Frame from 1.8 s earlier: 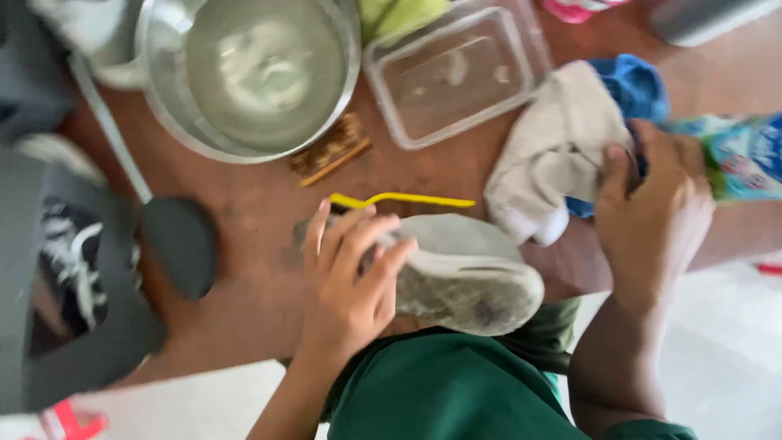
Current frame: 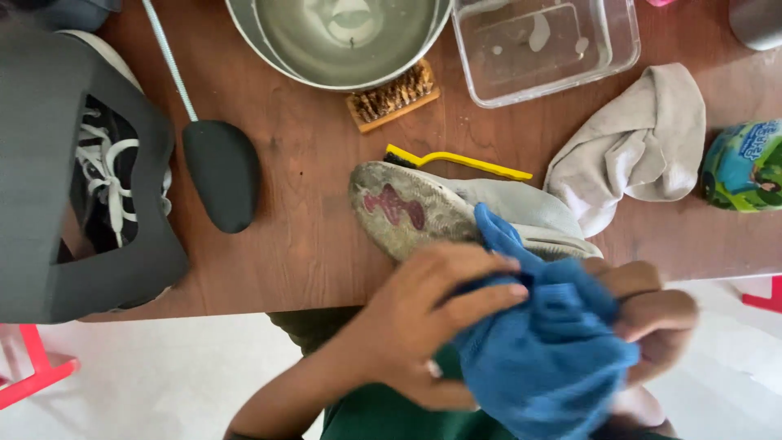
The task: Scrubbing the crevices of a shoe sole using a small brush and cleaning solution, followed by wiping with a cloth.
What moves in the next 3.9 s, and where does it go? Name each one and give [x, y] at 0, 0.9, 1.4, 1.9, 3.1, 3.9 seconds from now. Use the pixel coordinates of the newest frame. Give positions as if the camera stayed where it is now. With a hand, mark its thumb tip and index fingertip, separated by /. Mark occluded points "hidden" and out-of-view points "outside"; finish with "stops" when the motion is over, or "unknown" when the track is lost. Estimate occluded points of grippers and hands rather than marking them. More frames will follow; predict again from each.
grey sneaker with dirty sole: [464, 220] [464, 220] [464, 220] [490, 259] [470, 229] [491, 239]
blue cloth: [546, 342] [509, 319] [572, 313] [646, 305] [474, 287] [601, 228]
left hand: [491, 368]/[514, 300] [415, 367]/[389, 373] [408, 266]/[424, 192] [455, 325]/[365, 214] [401, 293]/[339, 249] [441, 304]/[392, 197]
right hand: [632, 386]/[629, 324] [632, 353]/[653, 351] unknown

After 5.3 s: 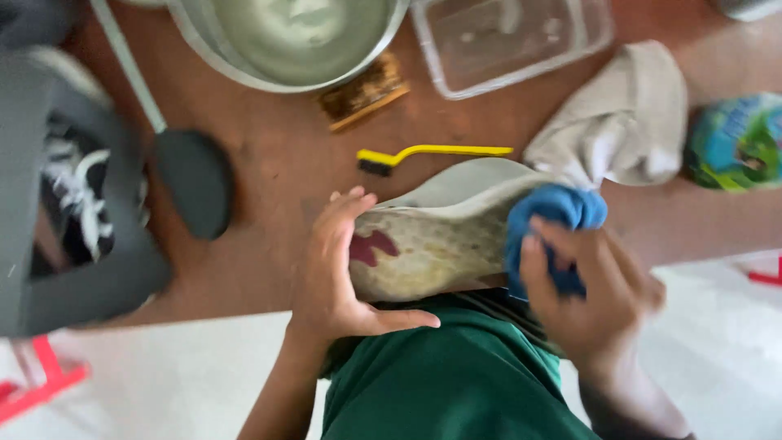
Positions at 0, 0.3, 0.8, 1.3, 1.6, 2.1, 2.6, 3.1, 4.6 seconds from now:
grey sneaker with dirty sole: [455, 238] [462, 222] [443, 217] [426, 242] [389, 261] [346, 314] [441, 195] [391, 211] [393, 190]
blue cloth: [550, 232] [444, 251] [457, 262] [566, 263] [595, 246] [624, 157] stops
small yellow brush: [431, 150] [431, 150] [431, 150] [431, 150] [431, 150] [472, 171] outside [399, 38] [393, 60]
left hand: [439, 320]/[351, 220] [386, 290]/[337, 206] [361, 264]/[343, 208] [390, 312]/[272, 222] [347, 333]/[228, 219] [303, 394]/[230, 257] [359, 316]/[282, 142] [352, 289]/[354, 154] [353, 269]/[356, 126]
right hand: [534, 236]/[536, 232] [356, 265]/[337, 254] [340, 290]/[318, 259] [638, 244]/[601, 234] [578, 150]/[565, 140] [510, 160]/[497, 149] outside [485, 51]/outside [472, 56]/[429, 29]

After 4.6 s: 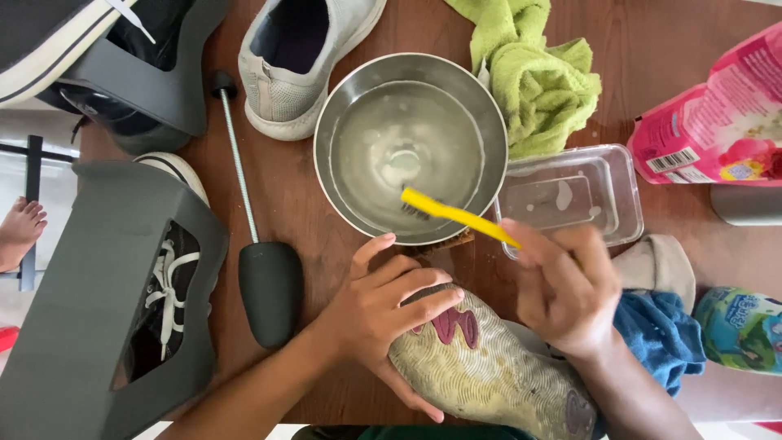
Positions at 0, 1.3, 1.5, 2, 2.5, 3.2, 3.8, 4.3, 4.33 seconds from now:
grey sneaker with dirty sole: [491, 367] [589, 387] [587, 377] [575, 365] [595, 380] [465, 370] [450, 338] [457, 348] [456, 348]
small yellow brush: [470, 220] [632, 193] [631, 188] [612, 186] [565, 224] [498, 396] [460, 383] [468, 416] [459, 403]
left hand: [442, 429]/[456, 296] [514, 434]/[559, 314] [511, 416]/[541, 286] [495, 403]/[513, 259] [533, 429]/[534, 296] [410, 302]/[458, 271] [398, 289]/[443, 276] [385, 276]/[436, 267] [383, 273]/[438, 266]
right hand: [547, 245]/[519, 223] [735, 197]/[698, 191] [731, 197]/[693, 188] [678, 208]/[669, 186] [643, 255]/[639, 237] outside [495, 439]/outside outside outside

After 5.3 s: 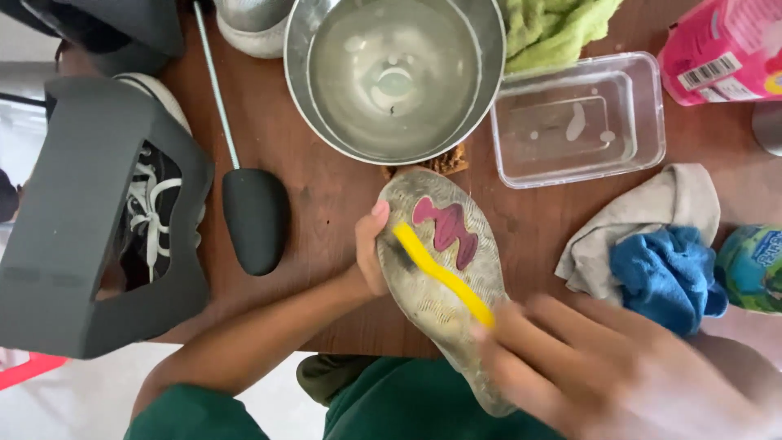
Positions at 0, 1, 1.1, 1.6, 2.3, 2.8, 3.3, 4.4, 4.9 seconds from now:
grey sneaker with dirty sole: [448, 284] [469, 303] [473, 304] [475, 315] [479, 314] [479, 314] [478, 324] [476, 319] [477, 284]
small yellow brush: [464, 293] [518, 198] [511, 205] [507, 202] [491, 209] [484, 213] [450, 270] [482, 205] [496, 69]
left hand: [387, 203]/[428, 198] [408, 202]/[453, 193] [412, 207]/[457, 199] [421, 215]/[461, 209] [428, 209]/[466, 207] [426, 209]/[469, 209] [417, 204]/[460, 210] [417, 209]/[463, 208] [378, 214]/[406, 152]
right hand: [504, 372]/[487, 349] [535, 159]/[596, 197] [531, 163]/[581, 197] [524, 152]/[571, 187] [515, 148]/[551, 179] [498, 165]/[533, 190] [485, 190]/[513, 226] [511, 143]/[544, 178] [536, 98]/[536, 78]

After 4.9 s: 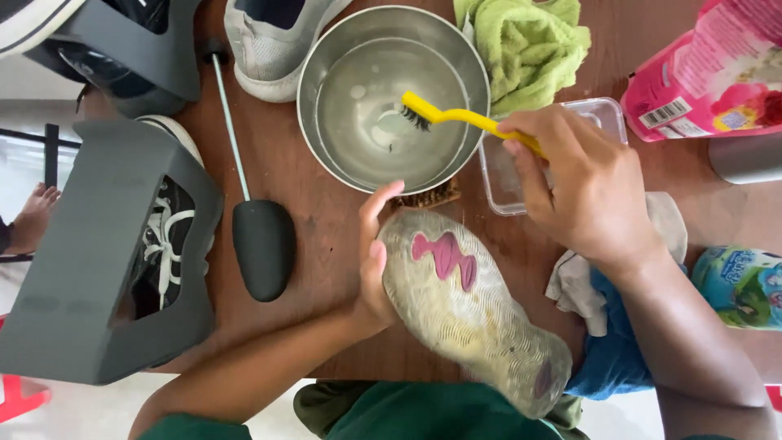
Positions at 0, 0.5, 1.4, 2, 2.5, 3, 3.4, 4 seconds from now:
grey sneaker with dirty sole: [472, 308] [472, 306] [478, 318] [492, 327] [490, 324] [492, 331] stops
small yellow brush: [479, 121] [462, 146] [503, 151] [522, 135] [508, 227] [519, 190] [498, 235] [503, 232]
left hand: [381, 246]/[404, 190] [379, 242]/[402, 189] [403, 258]/[434, 218] [438, 266]/[460, 230] [432, 247]/[455, 229] [435, 260]/[455, 239] stops
right hand: [514, 144]/[513, 129] [479, 162]/[480, 157] [528, 153]/[513, 125] [538, 128]/[545, 132] [478, 208]/[509, 230] [501, 170]/[529, 195] [489, 204]/[513, 225] [491, 209]/[515, 227]

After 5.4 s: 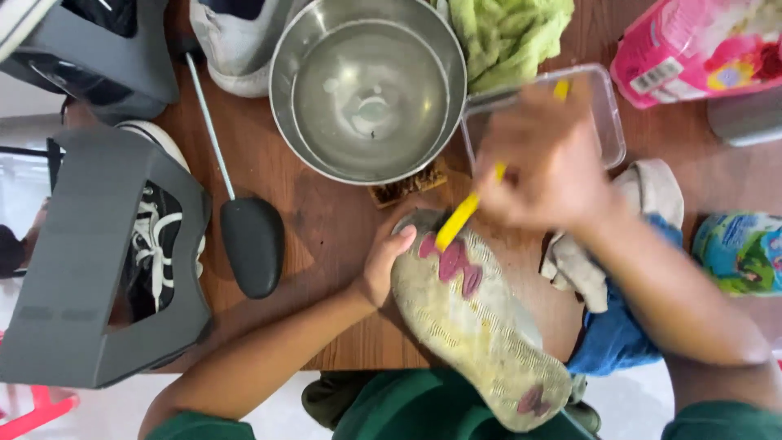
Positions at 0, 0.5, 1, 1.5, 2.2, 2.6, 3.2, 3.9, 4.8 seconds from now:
grey sneaker with dirty sole: [479, 320] [477, 321] [478, 324] [477, 316] [477, 319] [480, 318] [475, 293] [462, 268] [456, 269]
small yellow brush: [496, 174] [468, 222] [465, 220] [480, 163] [452, 230] [477, 176] [468, 122] [440, 118] [454, 135]
left hand: [417, 228]/[443, 219] [408, 220]/[440, 223] [404, 220]/[443, 223] [400, 214]/[433, 209] [401, 214]/[438, 220] [400, 219]/[436, 220] [372, 232]/[404, 199] [356, 214]/[403, 180] [367, 226]/[412, 195]
right hand: [474, 163]/[505, 185] [445, 211]/[475, 220] [455, 192]/[470, 213] [454, 149]/[494, 174] [447, 189]/[481, 219] [460, 155]/[501, 182] [505, 113]/[508, 114] [468, 119]/[469, 119] [473, 133]/[492, 126]

